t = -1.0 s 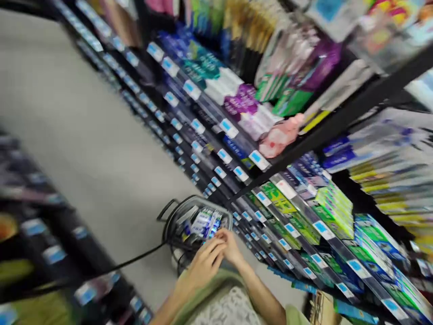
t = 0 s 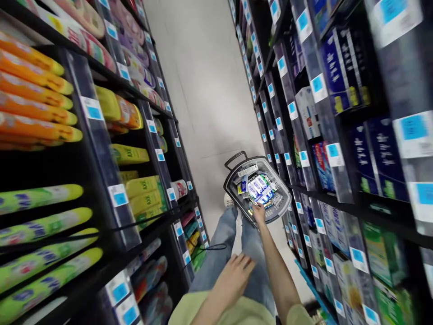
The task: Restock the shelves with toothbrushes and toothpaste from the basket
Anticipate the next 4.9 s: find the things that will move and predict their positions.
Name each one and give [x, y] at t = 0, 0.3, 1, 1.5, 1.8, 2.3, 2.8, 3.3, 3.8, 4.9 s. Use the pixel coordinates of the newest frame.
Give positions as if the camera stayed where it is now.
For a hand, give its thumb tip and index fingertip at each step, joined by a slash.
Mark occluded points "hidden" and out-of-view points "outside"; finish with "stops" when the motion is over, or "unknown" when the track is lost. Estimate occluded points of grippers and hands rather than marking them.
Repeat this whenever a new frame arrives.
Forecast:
bunch of blue and white toothbrush packs: [244, 185] [244, 185] [245, 185] [252, 206] [260, 219] [281, 267] [296, 293] [286, 297] outside outside
left hand: [246, 273]/[256, 264] [233, 263]/[244, 255] [242, 249]/[248, 245] [246, 255]/[253, 250] [251, 252]/[253, 247] [259, 215]/[265, 220] [261, 224]/[262, 224] [299, 296]/[294, 270] outside outside/[375, 324]

